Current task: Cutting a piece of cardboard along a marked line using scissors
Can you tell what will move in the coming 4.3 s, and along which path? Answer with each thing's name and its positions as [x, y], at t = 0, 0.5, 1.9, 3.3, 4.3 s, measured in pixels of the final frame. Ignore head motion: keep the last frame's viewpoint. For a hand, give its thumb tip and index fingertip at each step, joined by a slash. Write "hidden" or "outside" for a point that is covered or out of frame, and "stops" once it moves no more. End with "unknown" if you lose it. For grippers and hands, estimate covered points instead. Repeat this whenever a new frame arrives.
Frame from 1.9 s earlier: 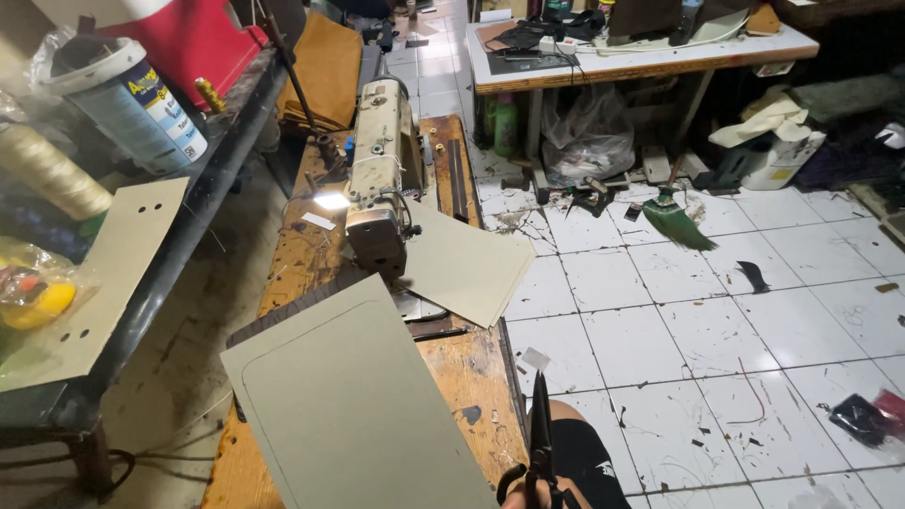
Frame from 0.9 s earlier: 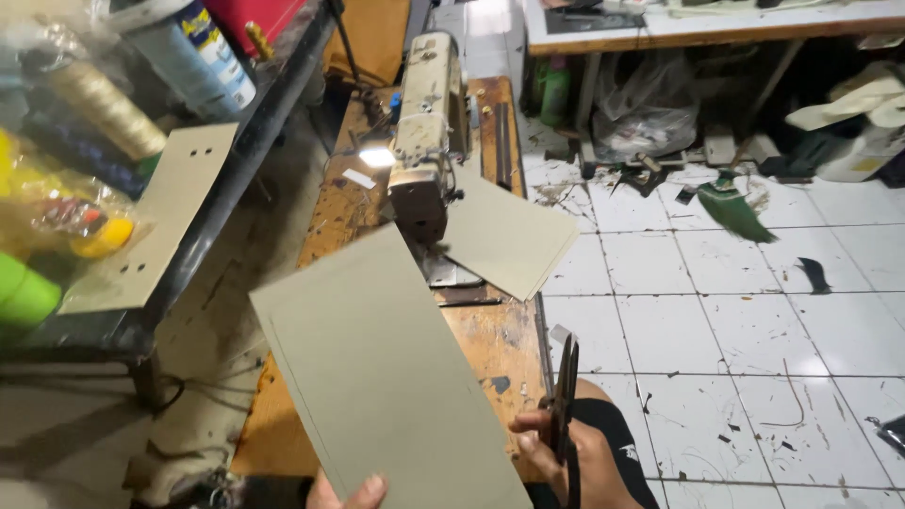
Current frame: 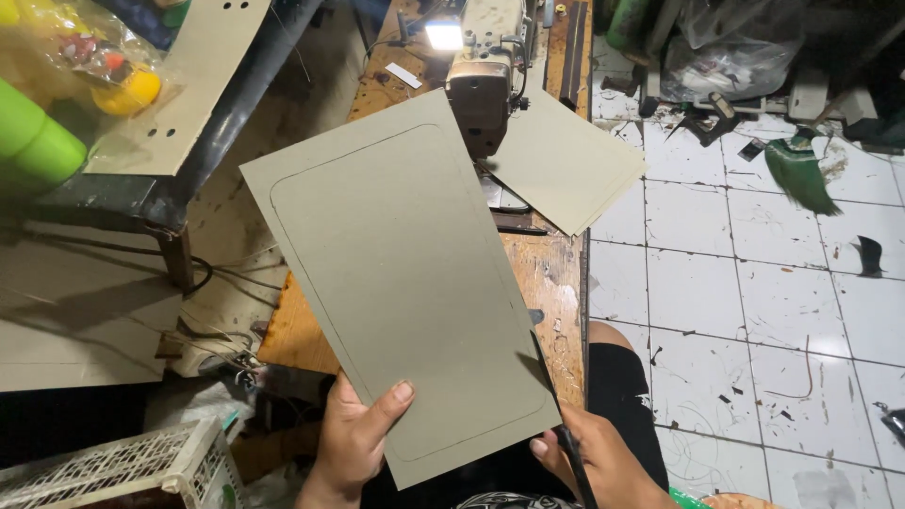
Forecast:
grey-green cardboard sheet with marked outline: [407, 290] [416, 294] [439, 348] [454, 382] [476, 392]
large black scissors: [561, 424] [561, 421] [548, 373] [535, 360] [555, 332]
left hand: [402, 387]/[392, 339] [403, 389]/[395, 339] [408, 403]/[407, 359] [404, 396]/[407, 358] [433, 408]/[439, 361]
right hand: [533, 435]/[536, 440] [538, 442]/[561, 459] [546, 442]/[567, 444] [536, 426]/[569, 439] [546, 412]/[571, 420]

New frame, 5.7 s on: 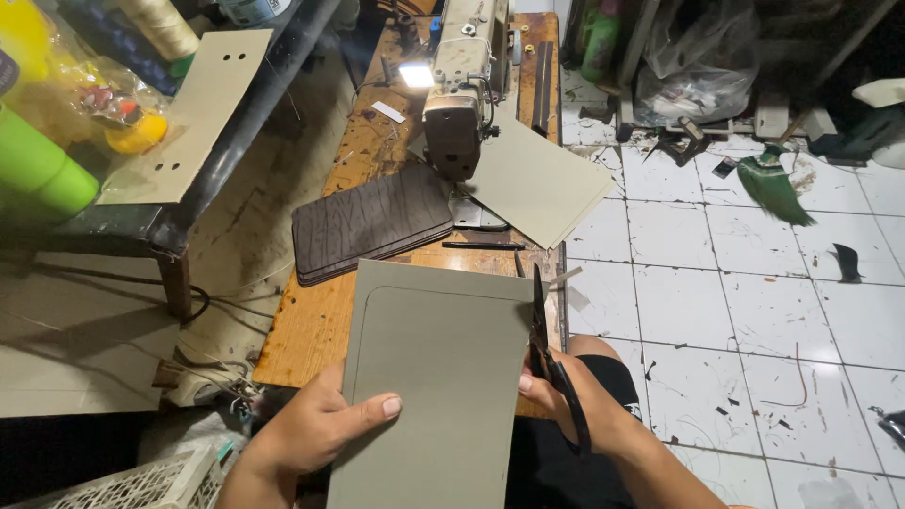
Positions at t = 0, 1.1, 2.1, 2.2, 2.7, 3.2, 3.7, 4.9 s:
grey-green cardboard sheet with marked outline: [431, 396] [419, 414] [339, 370] [347, 370] [344, 368] [346, 363] [395, 367] [414, 406]
large black scissors: [542, 344] [560, 336] [542, 368] [529, 381] [532, 386] [535, 385] [579, 363] [525, 379]
left hand: [393, 395]/[403, 351] [384, 413]/[405, 389] [413, 425]/[404, 399] [418, 429]/[412, 402] [416, 434]/[416, 421] [415, 441]/[414, 426] [413, 460]/[413, 420] [367, 439]/[379, 390]
right hand: [519, 377]/[538, 389] [529, 382]/[510, 362] [518, 401]/[532, 417] [510, 409]/[510, 408] [514, 417]/[555, 434] [514, 416]/[556, 430] [539, 413]/[532, 402] [508, 408]/[538, 427]

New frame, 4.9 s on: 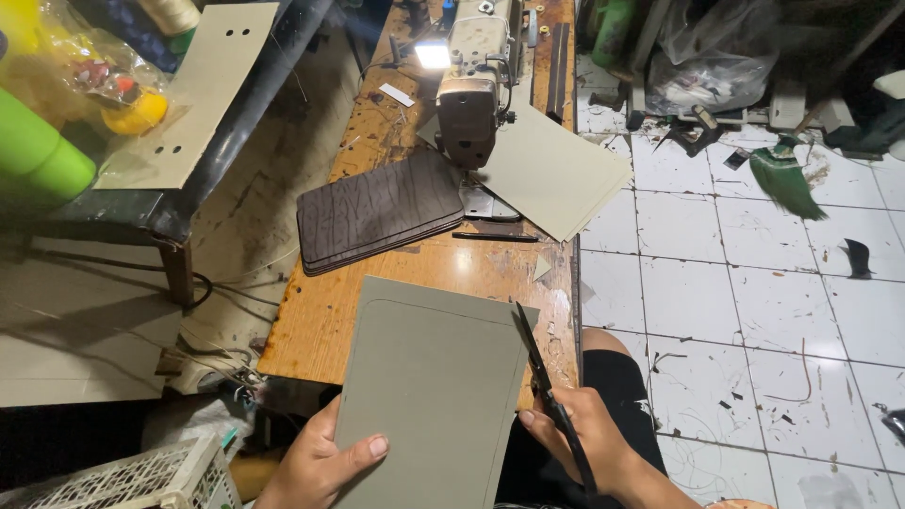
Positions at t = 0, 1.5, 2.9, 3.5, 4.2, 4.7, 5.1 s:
grey-green cardboard sheet with marked outline: [427, 406] [396, 359] [367, 362] [356, 359] [480, 331] [503, 408] [428, 349]
large black scissors: [542, 379] [586, 354] [550, 378] [587, 357] [689, 312] [672, 281] [634, 318]
right hand: [524, 409]/[555, 429] [522, 389]/[525, 429] [529, 407]/[551, 416] [544, 402]/[529, 388] [619, 349]/[615, 333] [599, 334]/[596, 314] [580, 367]/[561, 332]

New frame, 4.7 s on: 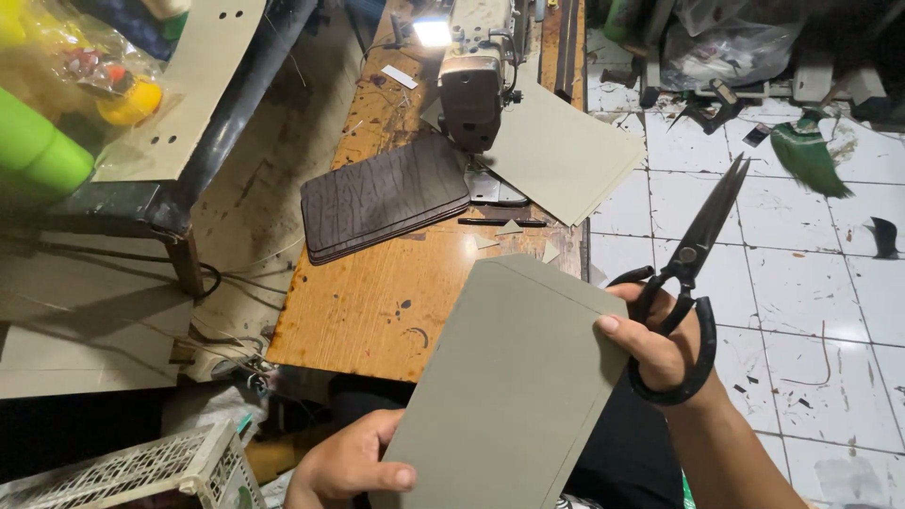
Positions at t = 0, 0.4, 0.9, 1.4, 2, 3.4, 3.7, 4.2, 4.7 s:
grey-green cardboard sheet with marked outline: [509, 396] [434, 336] [452, 341] [347, 270] [367, 263] [367, 261] [368, 263] [364, 266] [364, 270]
large black scissors: [684, 264] [645, 303] [590, 357] [567, 374] [538, 397] stops
left hand: [406, 468]/[449, 441] [400, 407]/[406, 371] [440, 414]/[438, 379] [371, 370]/[356, 325] [390, 368]/[379, 325] [393, 374]/[383, 333] [393, 376]/[381, 332] [396, 382]/[397, 348] [399, 389]/[398, 352]
right hand: [608, 320]/[605, 300] [588, 354]/[569, 318] [538, 404]/[546, 406] [539, 419]/[547, 438] [518, 434]/[544, 444] [522, 436]/[571, 456] [521, 437]/[571, 460] [526, 438]/[572, 456] [521, 432]/[556, 450]

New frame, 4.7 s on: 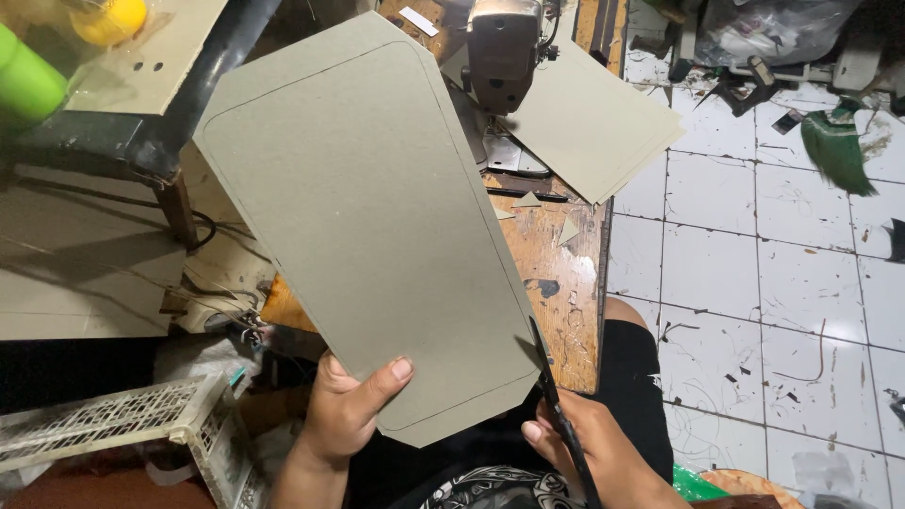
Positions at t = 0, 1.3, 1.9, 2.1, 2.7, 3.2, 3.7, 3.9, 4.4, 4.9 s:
grey-green cardboard sheet with marked outline: [371, 233] [378, 230] [381, 232] [388, 238] [391, 243] [400, 245] [410, 252] [410, 253] [410, 272] [406, 289]
left hand: [401, 365]/[401, 325] [409, 368]/[411, 329] [412, 372]/[413, 335] [418, 377]/[418, 335] [419, 378]/[423, 343] [423, 379]/[427, 341] [428, 380]/[435, 344] [429, 380]/[436, 343] [406, 376]/[410, 335] [415, 372]/[411, 326]
right hand: [525, 417]/[560, 437] [529, 413]/[580, 435] [527, 413]/[570, 433] [534, 412]/[566, 430] [541, 411]/[560, 440] [538, 411]/[568, 434] [542, 409]/[568, 433] [543, 410]/[571, 436] [540, 413]/[572, 434] [533, 418]/[549, 430]

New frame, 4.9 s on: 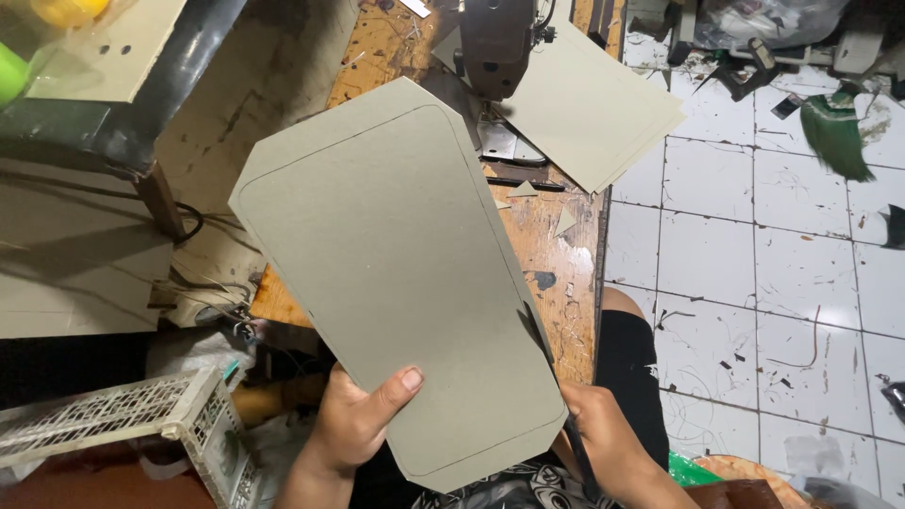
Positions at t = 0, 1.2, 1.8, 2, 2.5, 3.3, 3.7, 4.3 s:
grey-green cardboard sheet with marked outline: [402, 286] [404, 295] [413, 311] [416, 315] [422, 312] [418, 332] stops
large black scissors: [552, 373] [544, 360] [535, 347] [534, 347] [532, 340] [534, 364] [525, 347] [531, 341]
left hand: [412, 371]/[407, 324] [412, 377]/[407, 327] [411, 388]/[409, 339] [411, 387]/[410, 342] [394, 383]/[405, 344] [398, 365]/[398, 323] [394, 370]/[393, 328] [396, 376]/[399, 336]
right hand: [533, 415]/[549, 427] [529, 419]/[560, 433] [535, 421]/[572, 431] [535, 415]/[574, 433] [548, 426]/[561, 428] [516, 420]/[504, 398] [510, 407]/[493, 397] [530, 411]/[565, 421]

